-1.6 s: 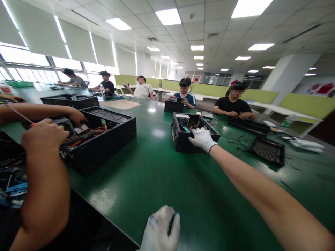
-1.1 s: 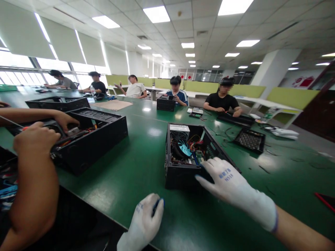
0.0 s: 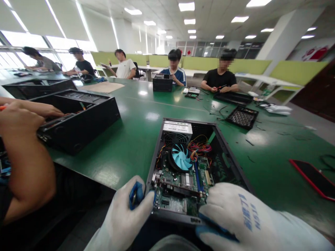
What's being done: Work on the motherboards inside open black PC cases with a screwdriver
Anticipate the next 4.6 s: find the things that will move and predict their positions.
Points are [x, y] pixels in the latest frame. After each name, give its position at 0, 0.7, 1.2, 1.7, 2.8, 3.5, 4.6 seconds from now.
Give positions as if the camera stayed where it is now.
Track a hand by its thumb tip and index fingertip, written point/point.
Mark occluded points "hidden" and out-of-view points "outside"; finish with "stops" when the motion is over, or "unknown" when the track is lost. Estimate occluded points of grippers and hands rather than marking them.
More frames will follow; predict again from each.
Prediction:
black PC case with green motherboard: [194, 171] [198, 177] [197, 177] [198, 177] [192, 181] stops
CPU cooler with light blue fan: [180, 158] [180, 157] [199, 144] [198, 144] [209, 146] stops
left hand: [150, 187]/[138, 200] [152, 187]/[139, 201] [152, 186]/[139, 201] [150, 187]/[138, 201] [185, 165]/[186, 158] [180, 163]/[183, 157] [179, 162]/[180, 157]
right hand: [201, 222]/[197, 210] [180, 167]/[185, 165] [196, 153]/[202, 152] [195, 154]/[201, 149] [204, 147]/[209, 148] [204, 150]/[206, 147] [204, 151]/[206, 147]

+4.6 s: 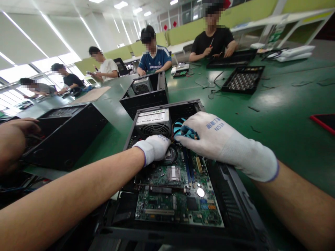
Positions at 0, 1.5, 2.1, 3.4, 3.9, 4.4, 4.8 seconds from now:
black PC case with green motherboard: [178, 174] [178, 174] [178, 174] [178, 174] [178, 174] [179, 167] [165, 159]
left hand: [166, 155]/[168, 148] [166, 158]/[166, 147] [167, 157]/[170, 147] [169, 160]/[171, 150] [167, 164]/[172, 147] [168, 157]/[171, 152] [149, 156]/[149, 155]
right hand: [178, 139]/[184, 132] [179, 140]/[185, 132] [178, 139]/[185, 132] [178, 140]/[184, 132] [178, 133]/[186, 133] [212, 146]/[215, 125] [190, 149]/[201, 126]

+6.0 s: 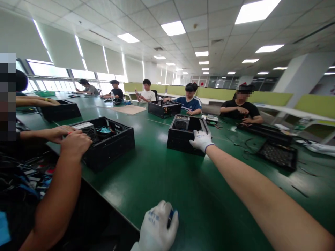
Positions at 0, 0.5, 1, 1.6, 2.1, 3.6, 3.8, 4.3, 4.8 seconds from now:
black PC case with dark motherboard: [188, 134] [195, 150] [231, 201] [250, 235] [267, 244] [264, 242] [262, 238] [266, 242] [263, 244]
dark CPU cooler fan with red hub: hidden hidden [216, 184] [216, 184] [209, 196] [239, 197] [236, 193] [247, 198] [262, 200]
left hand: [172, 210]/[171, 209] [172, 209]/[169, 214] [218, 219]/[208, 225] outside outside outside outside outside [231, 210]/[224, 202]
right hand: [188, 140]/[189, 134] [196, 158]/[203, 156] outside/[252, 250] outside/[258, 242] [215, 207]/[214, 208] [243, 202]/[236, 200] [241, 196]/[236, 195] [237, 196]/[237, 189] [249, 199]/[244, 192]

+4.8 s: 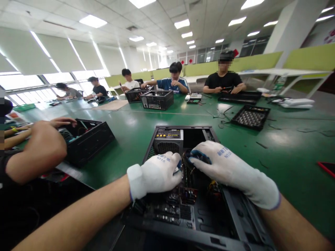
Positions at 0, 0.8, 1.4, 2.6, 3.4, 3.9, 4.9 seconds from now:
left hand: [179, 171]/[177, 167] [174, 170]/[175, 161] [174, 171]/[175, 164] [172, 168]/[172, 165] [172, 169]/[172, 165] [173, 172]/[174, 166] [172, 173]/[176, 167]

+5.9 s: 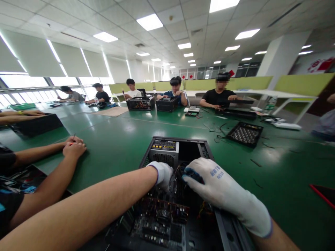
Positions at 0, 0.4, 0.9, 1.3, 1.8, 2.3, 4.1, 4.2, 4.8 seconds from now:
black PC case with dark motherboard: [175, 199] [176, 196] [172, 191] [119, 165] [81, 145] stops
black PC case with dark motherboard and loose green card: [167, 104] [167, 104] [167, 104] [167, 104] [153, 121] [158, 124] [178, 197] [178, 198] [183, 204]
dark CPU cooler fan with red hub: [191, 174] [185, 172] [185, 172] [185, 172] hidden hidden hidden hidden hidden
left hand: [164, 194]/[171, 178] [181, 181]/[175, 175] [153, 208]/[158, 204] unknown
right hand: [184, 177]/[186, 175] [199, 177]/[202, 157] [204, 185]/[208, 165] [134, 154]/[139, 149] [143, 136]/[146, 129] [160, 126]/[162, 122] unknown

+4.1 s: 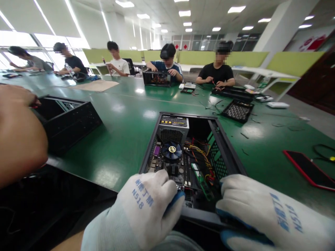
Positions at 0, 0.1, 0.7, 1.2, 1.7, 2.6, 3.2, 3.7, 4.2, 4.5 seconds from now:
black PC case with dark motherboard and loose green card: [191, 167] [191, 168] [195, 173] [193, 171] [195, 172] stops
dark CPU cooler fan with yellow hub: [172, 150] [172, 150] [170, 151] [188, 145] [196, 137] [204, 141] [206, 143] stops
left hand: [183, 196]/[170, 202] [182, 195]/[171, 201] [179, 193]/[170, 201] [180, 193]/[171, 199] [179, 193]/[170, 201] [177, 183]/[182, 180] [173, 158]/[177, 150] [170, 160]/[177, 151] [173, 157]/[175, 153] [171, 158]/[174, 154]

